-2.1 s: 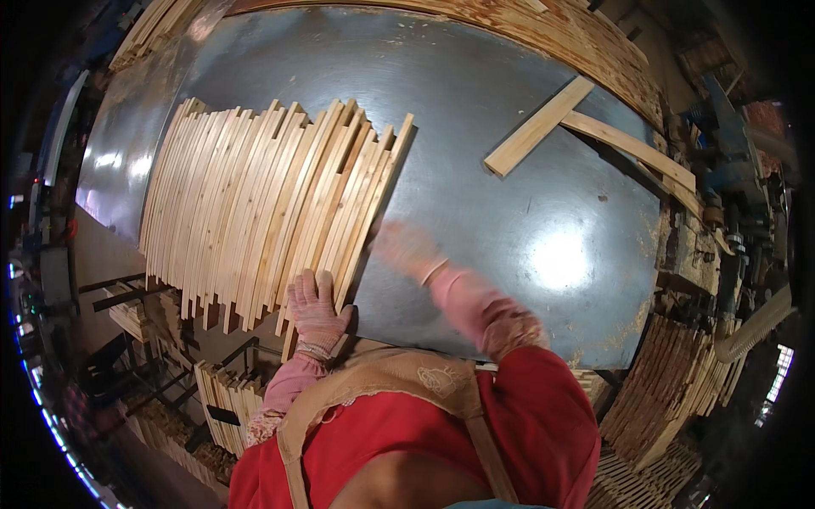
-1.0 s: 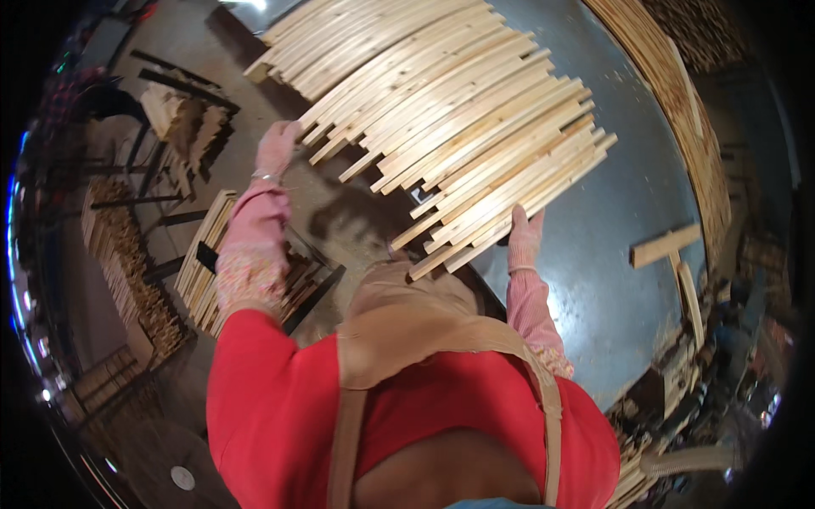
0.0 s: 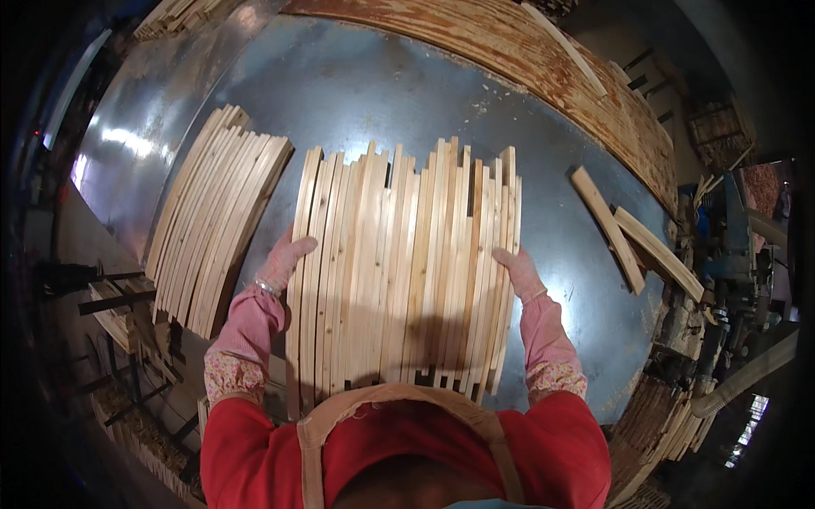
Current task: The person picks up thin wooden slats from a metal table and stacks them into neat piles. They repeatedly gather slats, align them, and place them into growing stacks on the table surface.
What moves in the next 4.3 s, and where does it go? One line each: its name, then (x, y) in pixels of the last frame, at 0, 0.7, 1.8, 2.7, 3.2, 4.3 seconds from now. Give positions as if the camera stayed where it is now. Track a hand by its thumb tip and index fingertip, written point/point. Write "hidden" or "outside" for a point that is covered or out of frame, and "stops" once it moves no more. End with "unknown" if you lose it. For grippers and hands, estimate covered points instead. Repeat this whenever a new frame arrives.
wide bundle of wooden slats: (405, 267) (442, 170) (387, 305) (393, 274) (421, 263) (445, 271)
left hand: (315, 242)/(309, 221) (255, 201)/(269, 125) (275, 327)/(274, 301) (295, 281)/(262, 256) (305, 248)/(283, 226) (611, 328)/(600, 315)
right hand: (494, 248)/(497, 237) (598, 233)/(599, 208) (482, 362)/(492, 346) (469, 327)/(462, 312) (458, 332)/(451, 311) (605, 340)/(599, 336)

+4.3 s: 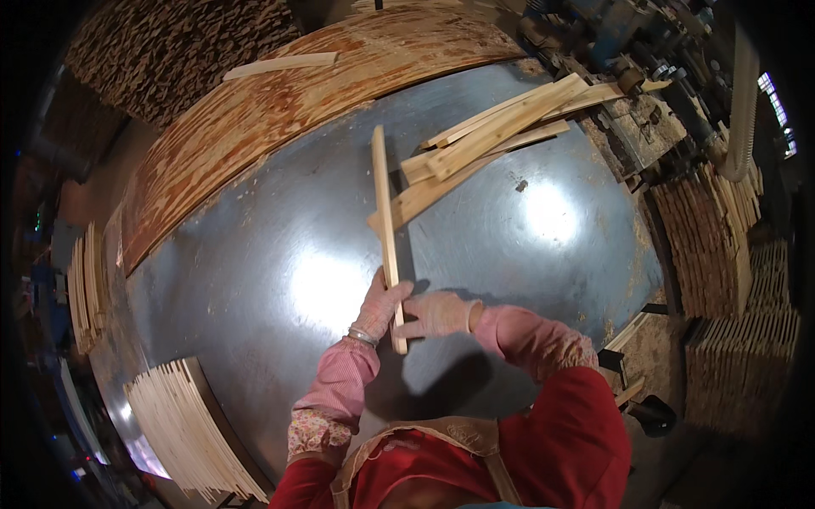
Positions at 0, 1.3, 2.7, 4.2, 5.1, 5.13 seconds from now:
pale wooden slat: (386, 235) (316, 407) (291, 380) (244, 423) hidden hidden
tan wooden slat: hidden (300, 322) (276, 337) (217, 431) (194, 436) (194, 436)
reddish wooden slat: hidden (298, 332) (270, 406) (270, 406) (292, 356) (284, 364)
pale wooden slat: hidden hidden (303, 288) (261, 338) (221, 491) (221, 491)
pale wooden slat: (507, 125) (341, 355) (371, 334) stops
left hand: (402, 284)/(387, 268) (349, 475)/(335, 456) (291, 424)/(294, 407) (235, 467)/(229, 454) (268, 446)/(258, 432) (277, 438)/(268, 422)
right hand: (402, 316)/(412, 297) (350, 367)/(353, 340) (316, 408)/(326, 375) (329, 335)/(339, 293) (355, 380)/(371, 355) (346, 389)/(361, 365)

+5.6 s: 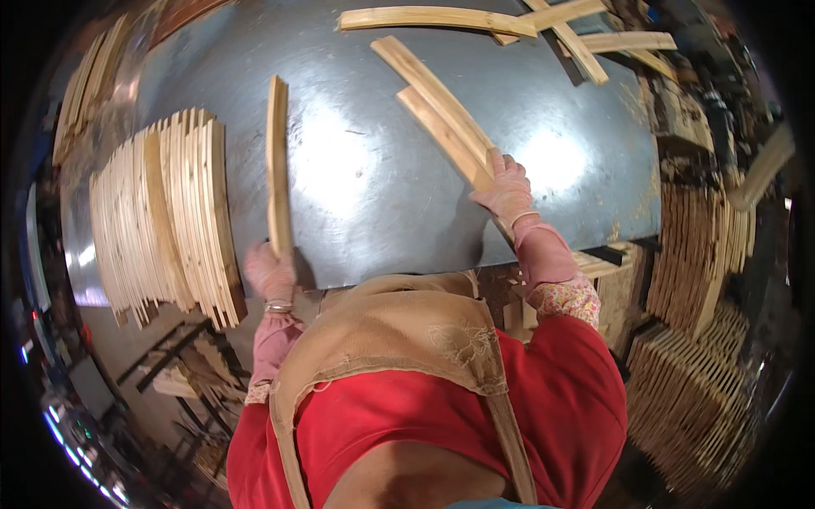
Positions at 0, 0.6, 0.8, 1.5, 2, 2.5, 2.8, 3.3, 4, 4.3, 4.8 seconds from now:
reddish wooden slat: (278, 168) (233, 213) hidden hidden hidden hidden hidden hidden hidden hidden hidden
pale wooden slat: (439, 104) (317, 95) (234, 175) (224, 177) hidden hidden hidden hidden hidden hidden hidden
tan wooden slat: (452, 150) (293, 158) (222, 183) hidden hidden hidden hidden hidden hidden hidden hidden
yellowish wooden slat: (436, 19) (436, 19) (436, 19) outside (356, 67) (337, 65) (317, 112) (278, 176) (244, 151) (254, 194) hidden
pale wooden slat: (569, 38) (569, 38) (569, 38) (569, 38) (523, 7) (467, 61) (389, 134) (325, 149) (241, 165) (247, 198) hidden
pale wooden slat: (554, 17) (554, 17) (554, 17) (554, 17) (511, 4) (477, 23) (379, 97) (255, 152) (200, 207) (153, 225) (140, 221)
pale wooden slat: (624, 42) (624, 42) (624, 42) (624, 42) (624, 42) (624, 42) (624, 42) (624, 42) (624, 42) (624, 42) (403, 40)
left hand: (279, 249)/(263, 242) (316, 219)/(311, 218) (268, 264)/(247, 253) (334, 173)/(325, 145) (366, 127)/(354, 122) (388, 137)/(377, 118) (325, 183)/(310, 152) (270, 212)/(287, 203) (233, 271)/(233, 251) (164, 264)/(154, 267) (309, 151)/(302, 136)
right hand: (479, 191)/(496, 150) (323, 152)/(338, 146) (271, 253)/(282, 234) (448, 28)/(455, 3) (510, 6)/(545, 18) (473, 89)/(487, 63) (394, 133)/(401, 111) (331, 151)/(330, 147) (247, 208)/(261, 181) (361, 109)/(374, 81) (437, 98)/(422, 107)

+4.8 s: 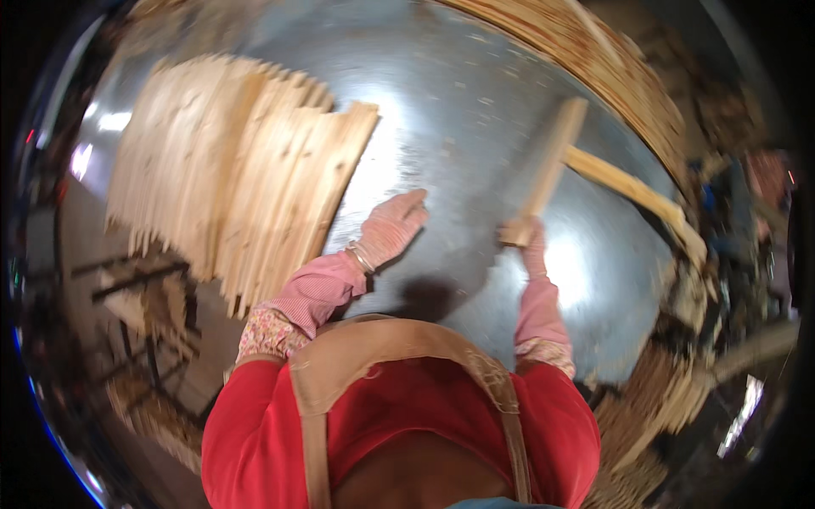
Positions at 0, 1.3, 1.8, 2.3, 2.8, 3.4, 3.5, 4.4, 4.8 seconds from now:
pale wooden slat: (549, 169) (352, 191) hidden hidden hidden hidden hidden hidden hidden
yellowish wooden slat: (624, 182) (601, 174) (484, 180) (495, 188) (495, 188) (495, 188) (495, 188) (493, 165) (359, 240)
pale wooden slat: hidden (598, 185) (459, 193) (462, 185) (383, 173) (341, 221) hidden hidden hidden
wooden slat with knot hole: hidden (680, 232) (680, 232) (613, 186) (524, 248) (501, 240) (494, 236) (438, 238) (295, 321)
tan wooden slat: hidden hidden hidden (606, 201) (558, 220) (558, 220) (558, 220) (505, 176) (364, 235)
left hand: (427, 216)/(420, 192) (331, 266)/(323, 225) (463, 224)/(462, 229) (453, 216)/(456, 218) (354, 244)/(337, 227) (424, 290)/(419, 248) (413, 285)/(410, 247) (386, 294)/(369, 252) (312, 308)/(279, 283)
right hand: (533, 221)/(514, 218) (582, 171)/(590, 154) (518, 151)/(520, 137) (596, 193)/(603, 179) (507, 253)/(494, 246) (450, 279)/(459, 263) (511, 264)/(526, 249) (480, 226)/(511, 198) (331, 314)/(354, 283)

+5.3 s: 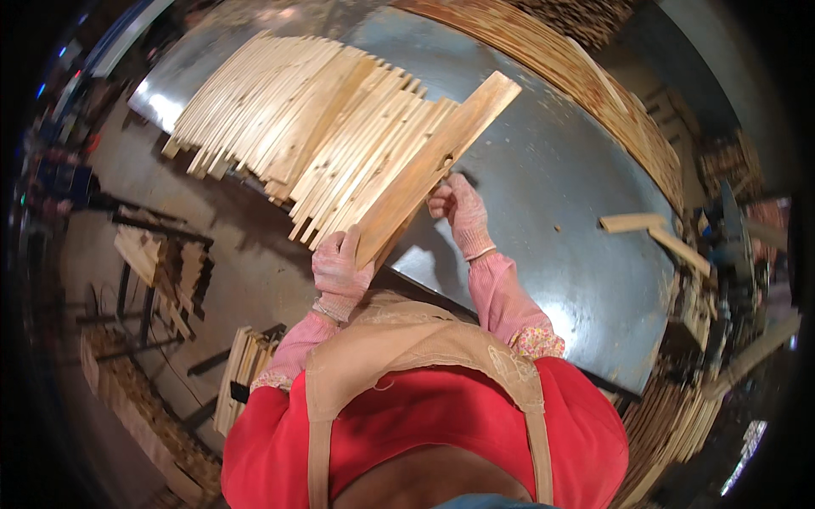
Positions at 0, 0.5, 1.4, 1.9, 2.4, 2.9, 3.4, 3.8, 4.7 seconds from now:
wooden slat with knot hole: (433, 168) (590, 286) (572, 452) hidden hidden hidden hidden hidden hidden
tan wooden slat: (632, 223) (632, 223) (632, 223) (632, 223) (632, 223) (603, 173) (596, 172) (582, 221) (540, 237)
pair of wooden slats: hidden hidden (644, 217) (644, 217) (644, 217) (644, 217) (603, 200) (581, 250) (544, 246)
left hand: (369, 263)/(356, 226) (463, 296)/(479, 264) (543, 332)/(556, 316) (535, 301)/(534, 280) (517, 272)/(512, 258) (554, 221)/(552, 190) (544, 218)/(544, 196) (552, 265)/(540, 246) (507, 270)/(509, 279)
right hand: (453, 177)/(446, 188) (497, 277)/(492, 273) (519, 417)/(515, 419) (573, 259)/(574, 252) (641, 209)/(642, 210) (585, 215)/(590, 198) (614, 239)/(625, 225) (590, 236)/(579, 234) (555, 247)/(542, 247)

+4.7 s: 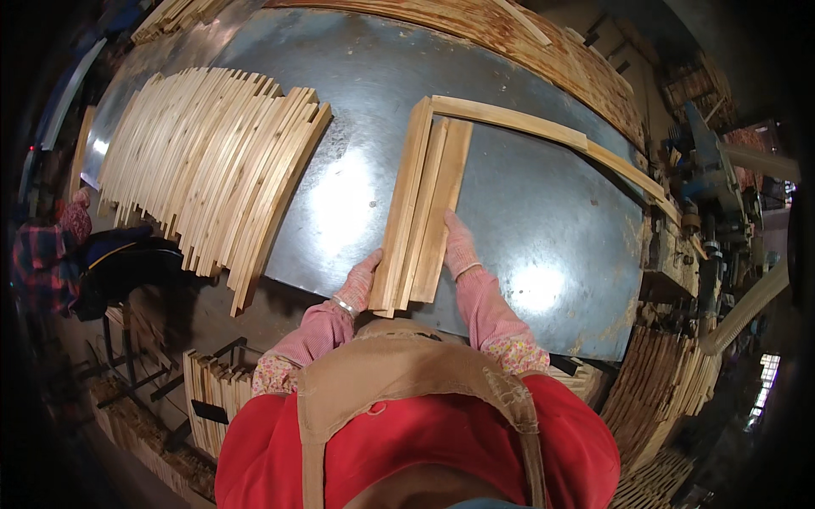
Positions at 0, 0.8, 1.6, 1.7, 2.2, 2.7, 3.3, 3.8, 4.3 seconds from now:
tan wooden slat: (401, 204) (375, 202) (368, 182) (365, 180) (350, 177) (376, 138) (382, 132) (368, 150) (351, 128)
pair of wooden slats: (436, 210) (406, 213) (377, 182) (374, 180) (363, 186) (382, 146) (389, 140) (377, 157) (369, 124)
pale wooden slat: (509, 118) (509, 118) (509, 118) (509, 118) (452, 60) (425, 111) (442, 108) (418, 108) (435, 45)
tan wooden slat: (627, 169) (627, 169) (627, 169) (627, 169) (627, 169) (627, 169) (449, 102) (407, 137) (413, 88)
pale wooden slat: hidden hidden (584, 147) (584, 147) (584, 147) (584, 147) (584, 147) (582, 151) (554, 155)
left hand: (381, 249)/(395, 257) (367, 261)/(377, 245) (369, 270)/(339, 236) (367, 271)/(336, 237) (351, 277)/(326, 250) (379, 240)/(346, 190) (389, 223)/(356, 186) (376, 223)/(348, 185) (327, 154)/(374, 152)
right hand: (446, 209)/(435, 211) (405, 214)/(391, 218) (365, 217)/(379, 224) (370, 208)/(379, 214) (446, 75)/(461, 86) (408, 168)/(416, 156) (430, 186)/(438, 181) (533, 161)/(557, 159) (519, 221)/(538, 206)

